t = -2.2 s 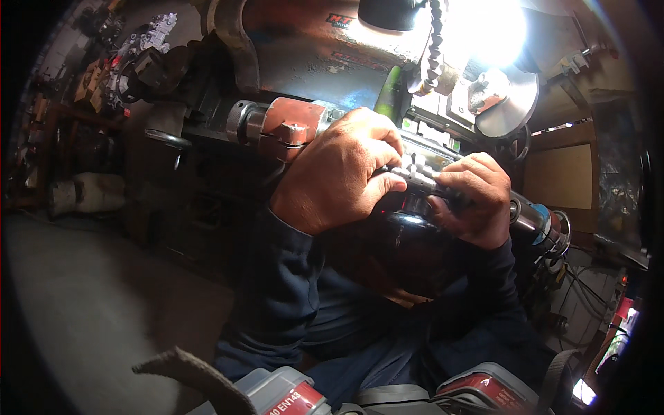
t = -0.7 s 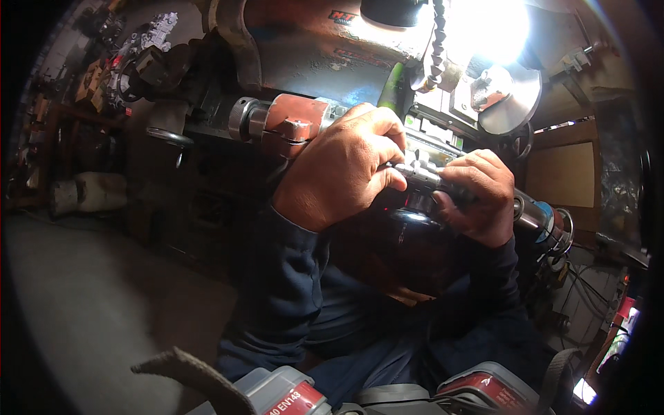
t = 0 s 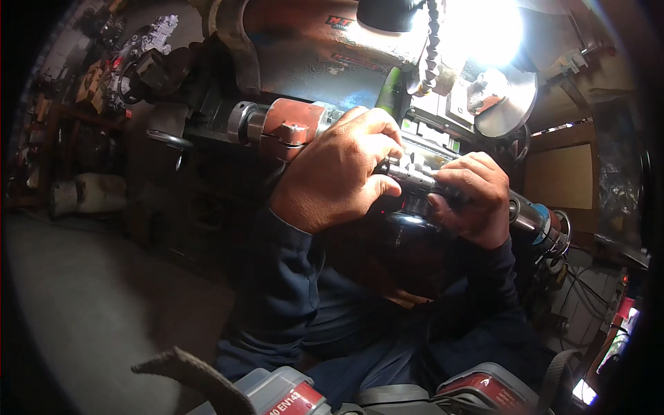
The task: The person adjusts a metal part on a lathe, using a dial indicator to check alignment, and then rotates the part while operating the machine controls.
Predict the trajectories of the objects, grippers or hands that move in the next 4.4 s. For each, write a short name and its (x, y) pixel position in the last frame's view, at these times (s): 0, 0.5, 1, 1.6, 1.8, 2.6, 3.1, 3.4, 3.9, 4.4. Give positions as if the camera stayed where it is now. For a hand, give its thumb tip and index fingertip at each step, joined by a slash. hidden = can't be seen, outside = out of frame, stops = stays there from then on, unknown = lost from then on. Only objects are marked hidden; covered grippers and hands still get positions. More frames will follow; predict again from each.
left hand: (395, 185)/(401, 155) (394, 184)/(407, 118) (397, 183)/(406, 126) (395, 188)/(402, 143) (395, 188)/(402, 144) (399, 189)/(398, 151) (393, 180)/(393, 156) stops

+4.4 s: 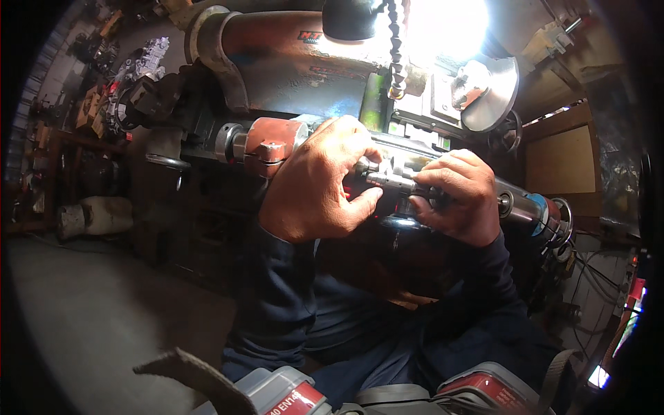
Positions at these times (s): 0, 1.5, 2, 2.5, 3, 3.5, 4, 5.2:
short steel camshaft: (400, 185) (404, 183) (404, 183) (415, 186) (601, 256) (581, 316) hidden hidden
chrome handwheel with crank handle: (398, 224) (398, 224) (398, 224) (398, 224) (398, 224) (398, 224) (381, 209) (357, 234)
left hand: (371, 187)/(372, 160) (381, 190)/(378, 166) (383, 187)/(378, 167) (384, 174)/(381, 151) (377, 148)/(373, 131) (367, 169)/(358, 137) (348, 191)/(368, 198) (352, 237)/(358, 229)

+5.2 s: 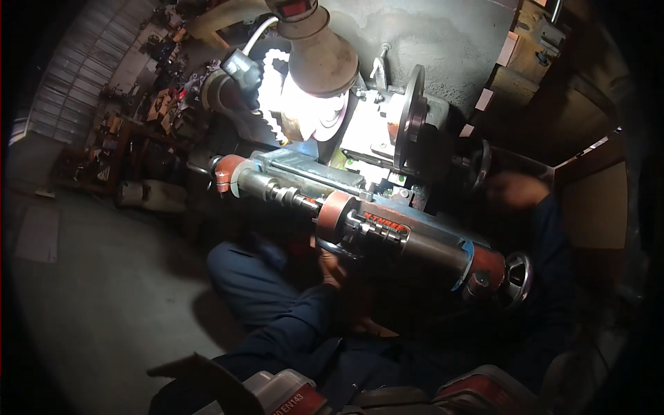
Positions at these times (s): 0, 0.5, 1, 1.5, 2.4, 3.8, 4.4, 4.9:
chrome handwheel with crank handle: (338, 249) (344, 249) (342, 242) (341, 243) (349, 241) (340, 245) stops
left hand: (336, 251)/(341, 245) (361, 269)/(366, 264) (325, 233)/(322, 217) (364, 252)/(365, 244) (315, 236)/(307, 218) (323, 240)/(315, 222) (326, 243)/(313, 216) (352, 241)/(365, 235)
right hand: (490, 180)/(481, 175) (496, 174)/(492, 180) (496, 173)/(494, 180) (494, 171)/(492, 179) (485, 170)/(484, 171) (491, 162)/(492, 162) (494, 167)/(492, 168) (490, 194)/(487, 203)

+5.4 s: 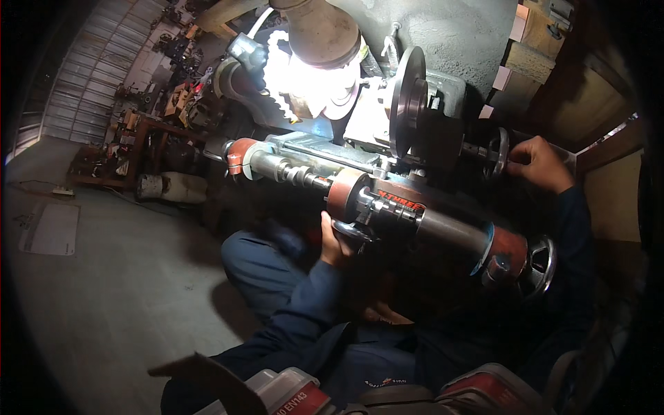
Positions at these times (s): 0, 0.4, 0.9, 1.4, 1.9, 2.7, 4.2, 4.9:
left hand: (326, 214)/(349, 202) (369, 254)/(347, 221) (337, 202)/(371, 199) (325, 198)/(344, 193) (342, 197)/(356, 199) (365, 244)/(369, 220) (375, 240)/(378, 224) (370, 241)/(374, 226)
right hand: (513, 163)/(514, 154) (500, 187)/(499, 188) (508, 193)/(508, 184) (511, 180)/(511, 184) (506, 164)/(505, 164) (502, 162)/(501, 156) (503, 164)/(500, 156) (511, 142)/(510, 139)

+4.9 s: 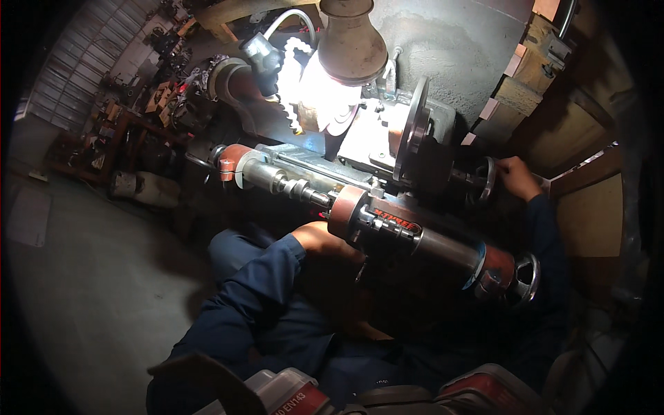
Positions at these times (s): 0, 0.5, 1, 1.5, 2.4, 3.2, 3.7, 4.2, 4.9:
chrome handwheel with crank handle: (351, 253) (350, 255) (350, 254) (351, 254) (351, 255) (346, 239) (353, 235) (343, 233) (356, 236)
left hand: (358, 258)/(360, 243) (361, 259)/(361, 246) (360, 259)/(359, 247) (364, 258)/(359, 249) (361, 260)/(353, 249) (318, 218)/(327, 225) (360, 250)/(368, 250) (337, 234)/(345, 230) (347, 246)/(350, 246)
right hand: (494, 168)/(493, 166) (492, 210)/(485, 210) (498, 171)/(496, 172) (504, 170)/(502, 171) (496, 167)/(495, 163) (537, 197)/(536, 185) (531, 223)/(532, 218) (523, 207)/(521, 206) (558, 234)/(536, 219)

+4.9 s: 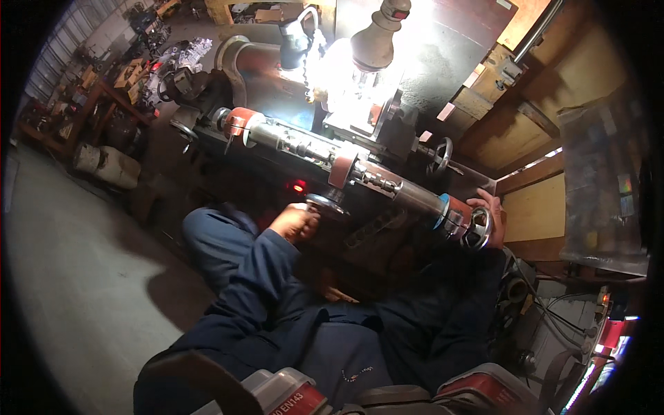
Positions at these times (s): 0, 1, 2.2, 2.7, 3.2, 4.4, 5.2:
white cloth rag: hidden hidden (482, 389) (488, 252) (377, 106) (372, 134) (475, 200)
large steel disc: (389, 112) (389, 112) (389, 112) (389, 112) (389, 112) (387, 102) (377, 92)
left hand: (316, 216)/(320, 216) (208, 190)/(203, 182) (330, 272)/(336, 264) (466, 285)/(500, 244) (386, 113)/(384, 113) (371, 130)/(380, 125) (454, 215)/(465, 194)
right hand: (499, 197)/(479, 190) (480, 296)/(483, 294) (478, 390)/(473, 400) (484, 274)/(478, 253) (415, 103)/(412, 106) (392, 119)/(402, 92) (472, 199)/(473, 171)

